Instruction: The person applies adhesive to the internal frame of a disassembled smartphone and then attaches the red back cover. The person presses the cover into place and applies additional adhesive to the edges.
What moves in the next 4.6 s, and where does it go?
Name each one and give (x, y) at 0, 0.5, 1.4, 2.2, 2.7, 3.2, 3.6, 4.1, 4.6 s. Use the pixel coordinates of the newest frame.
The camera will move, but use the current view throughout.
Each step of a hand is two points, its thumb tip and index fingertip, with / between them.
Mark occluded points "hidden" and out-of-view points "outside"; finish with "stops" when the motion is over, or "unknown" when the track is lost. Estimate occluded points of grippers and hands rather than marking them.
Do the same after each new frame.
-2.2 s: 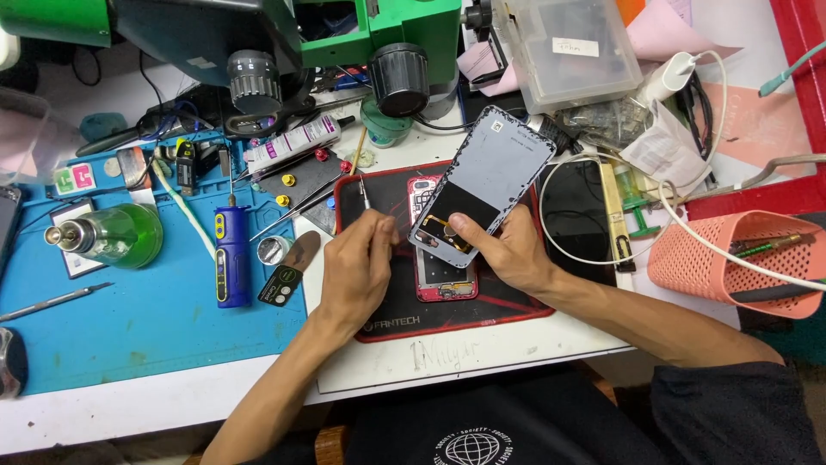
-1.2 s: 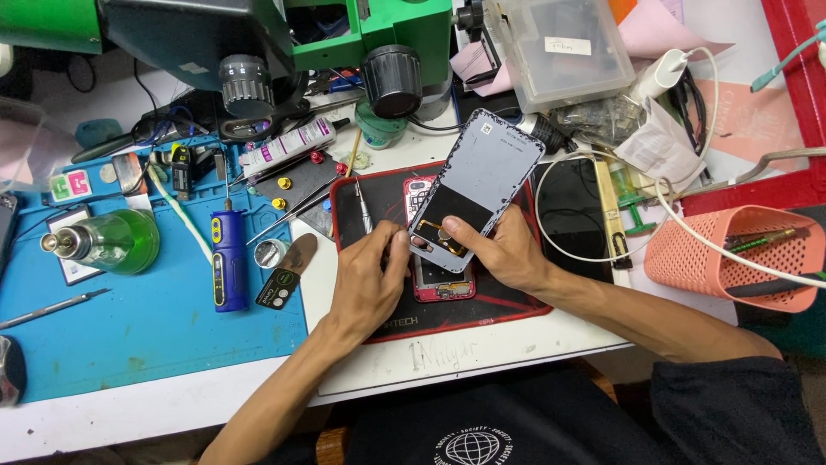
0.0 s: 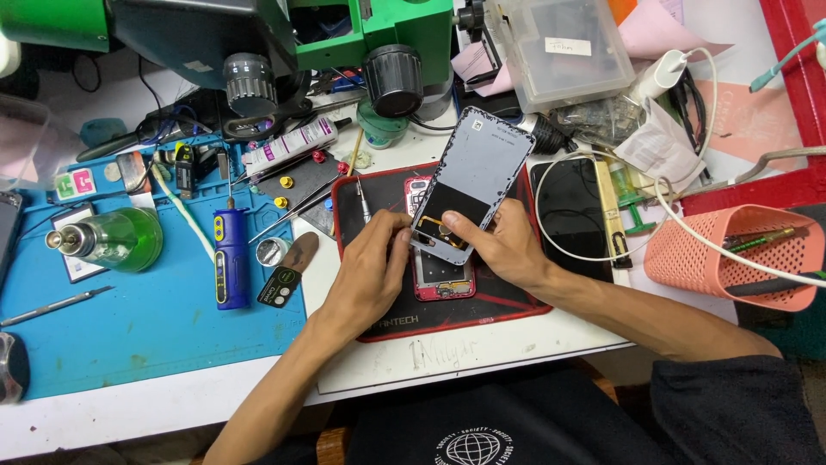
phone back cover with grey inner side: (472, 185) (469, 190) (465, 199) (464, 197) (461, 204) (451, 218) (452, 219) (458, 207) (449, 219)
left hand: (407, 227)/(413, 229) (405, 227)/(412, 239) (405, 225)/(406, 245) (407, 227)/(412, 224) (409, 230)/(415, 224) (405, 228)/(411, 235) (407, 231)/(409, 235) (409, 235)/(417, 217) (408, 225)/(411, 241)
right hand: (449, 218)/(442, 214) (448, 223)/(441, 217) (439, 230)/(435, 216) (439, 209)/(438, 216) (435, 215)/(434, 218) (434, 233)/(436, 232) (438, 236)/(440, 238) (435, 219)/(435, 218) (433, 234)/(433, 233)

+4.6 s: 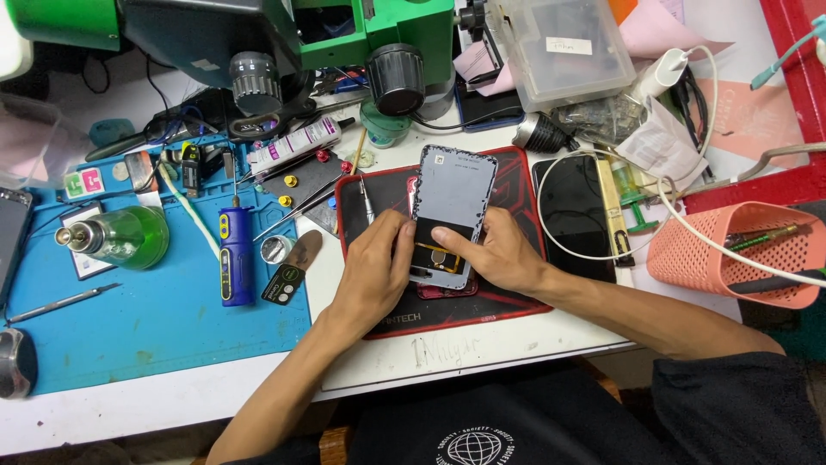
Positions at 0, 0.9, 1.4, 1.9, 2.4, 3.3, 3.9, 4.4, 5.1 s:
phone back cover with grey inner side: (452, 217) (445, 225) (451, 220) (456, 217) (452, 219) (440, 236) (442, 233) stops
left hand: (411, 223)/(414, 239) (405, 222)/(404, 247) (408, 225)/(412, 233) (413, 225)/(419, 227) (407, 220)/(415, 225) (402, 219)/(408, 240) (403, 216)/(412, 227) (405, 218)/(413, 223) (407, 228)/(414, 201)
right hand: (436, 232)/(436, 231) (431, 243)/(431, 238) (437, 241)/(439, 240) (434, 230)/(435, 224) (434, 236)/(435, 226) (419, 251)/(421, 230) (425, 247)/(425, 227) (425, 247)/(423, 228) (436, 242)/(436, 215)

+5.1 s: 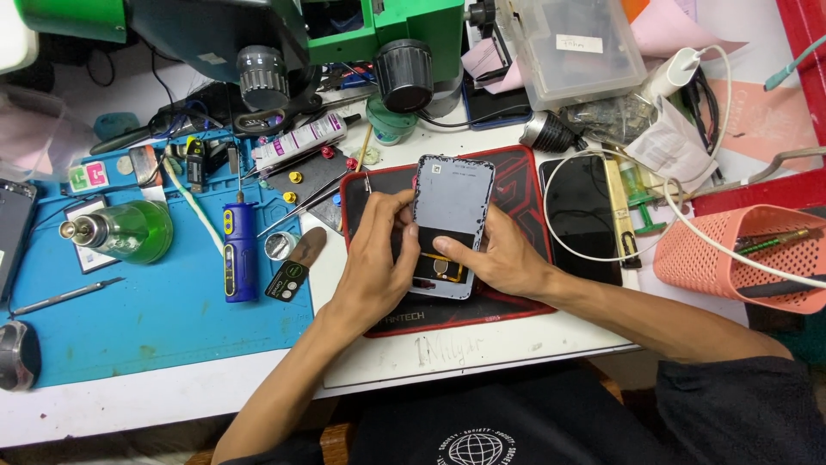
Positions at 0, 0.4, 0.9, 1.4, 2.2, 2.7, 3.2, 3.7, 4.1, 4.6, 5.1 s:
phone back cover with grey inner side: (449, 227) (434, 256) (454, 222) (451, 224) (457, 216) (459, 212) (468, 201) (466, 204) (471, 195) (472, 193) (460, 214)
left hand: (407, 224)/(415, 197) (393, 208)/(390, 249) (415, 222)/(419, 214) (409, 213)/(418, 221) (410, 219)/(422, 196) (410, 214)/(411, 233) (412, 216)/(418, 219) (410, 221)/(421, 214) (408, 222)/(415, 221) (411, 222)/(423, 214) (413, 215)/(412, 243)
right hand: (437, 239)/(438, 212) (424, 276)/(422, 262) (434, 241)/(434, 219) (434, 242)/(436, 219) (437, 229)/(443, 205) (439, 232)/(443, 217) (440, 221)/(447, 206) (440, 218)/(444, 204) (448, 212)/(454, 198) (448, 212)/(456, 196) (442, 234)/(450, 220)

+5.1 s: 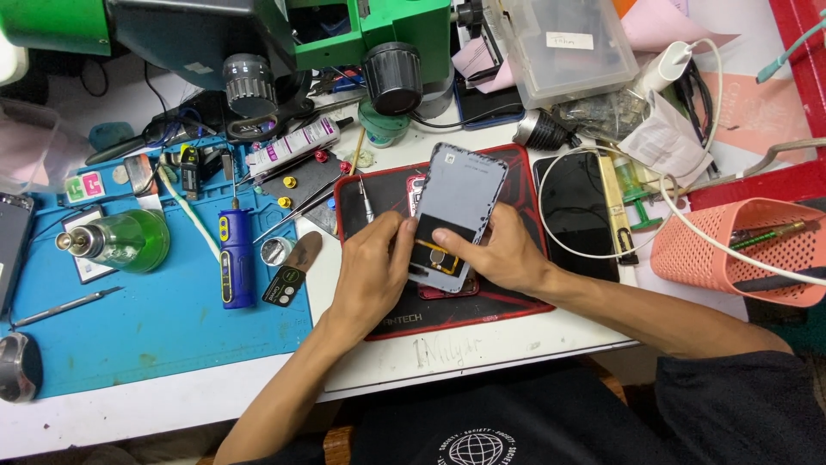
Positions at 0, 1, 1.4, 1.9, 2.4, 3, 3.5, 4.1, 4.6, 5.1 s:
phone back cover with grey inner side: (457, 217) (441, 245) (435, 257) (455, 261) (450, 269) (450, 268) (451, 264) (447, 275) (447, 283) (443, 292)
left hand: (410, 219)/(409, 246) (404, 218)/(399, 249) (397, 214)/(397, 244) (417, 234)/(429, 224) (413, 226)/(421, 236) (416, 226)/(423, 233) (417, 231)/(423, 221) (411, 223)/(417, 240) (408, 220)/(411, 251) (406, 218)/(412, 236)
right hand: (439, 237)/(447, 223) (422, 263)/(427, 252) (421, 275)/(431, 270) (440, 231)/(448, 251) (431, 240)/(444, 258) (433, 238)/(444, 259) (434, 228)/(444, 250) (433, 244)/(442, 261) (433, 259)/(449, 274) (433, 270)/(456, 284)

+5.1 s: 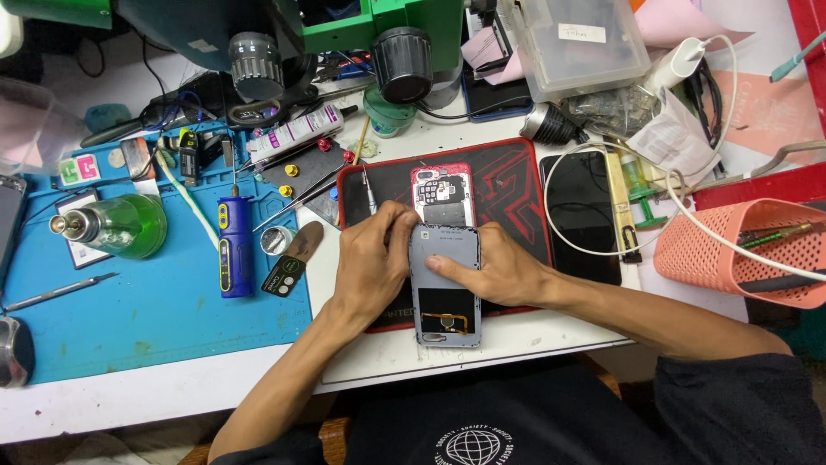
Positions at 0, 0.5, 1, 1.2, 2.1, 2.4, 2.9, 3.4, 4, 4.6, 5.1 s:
phone back cover with grey inner side: (445, 284) (457, 265) (463, 278) (459, 255) (479, 254) (476, 270) (480, 258) (473, 283) (482, 263) (483, 257) (473, 274)
left hand: (409, 208)/(415, 227) (424, 232)/(423, 191) (416, 231)/(424, 212) (400, 214)/(410, 214) (415, 216)/(425, 228) (426, 221)/(413, 252) (413, 223)/(422, 228) (434, 224)/(410, 264) (414, 228)/(425, 226) (407, 235)/(427, 209) (421, 215)/(408, 247)
right hand: (435, 262)/(458, 276) (441, 233)/(458, 255) (435, 253)/(451, 265) (433, 231)/(443, 234) (436, 223)/(443, 240) (437, 243)/(453, 258) (438, 224)/(451, 246) (435, 254)/(460, 268) (441, 229)/(452, 249) (441, 222)/(449, 242) (436, 242)/(449, 261)

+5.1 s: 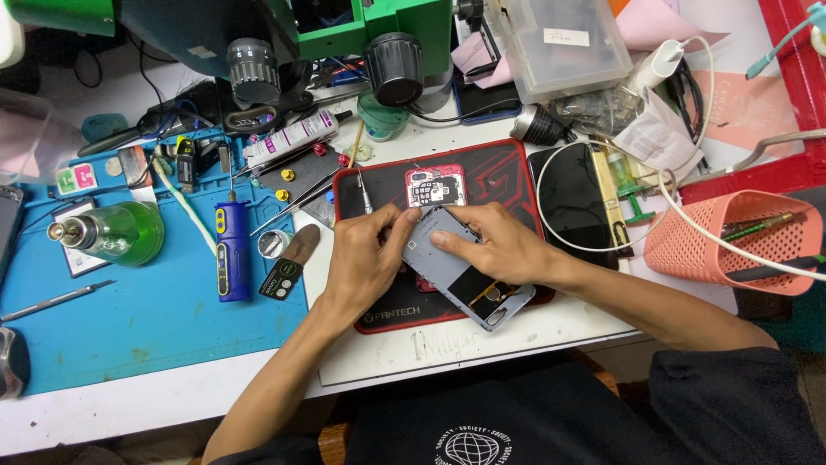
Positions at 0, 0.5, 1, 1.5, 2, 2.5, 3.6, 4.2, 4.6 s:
phone back cover with grey inner side: (467, 267) (474, 249) (460, 262) (467, 253) (467, 251) (465, 253) (463, 248) (464, 261) (473, 273)
left hand: (416, 211)/(404, 243) (415, 224)/(414, 207) (401, 213)/(413, 225) (412, 222)/(417, 206) (418, 222)/(422, 201) (405, 216)/(416, 208) (422, 236)/(418, 201) (374, 201)/(382, 211) (420, 234)/(422, 230)
right hand: (430, 236)/(443, 255) (442, 210)/(451, 233) (445, 224)/(454, 246) (447, 212)/(454, 236) (447, 211)/(454, 234) (447, 213)/(452, 235) (451, 210)/(455, 232) (430, 225)/(445, 248) (433, 244)/(452, 264)

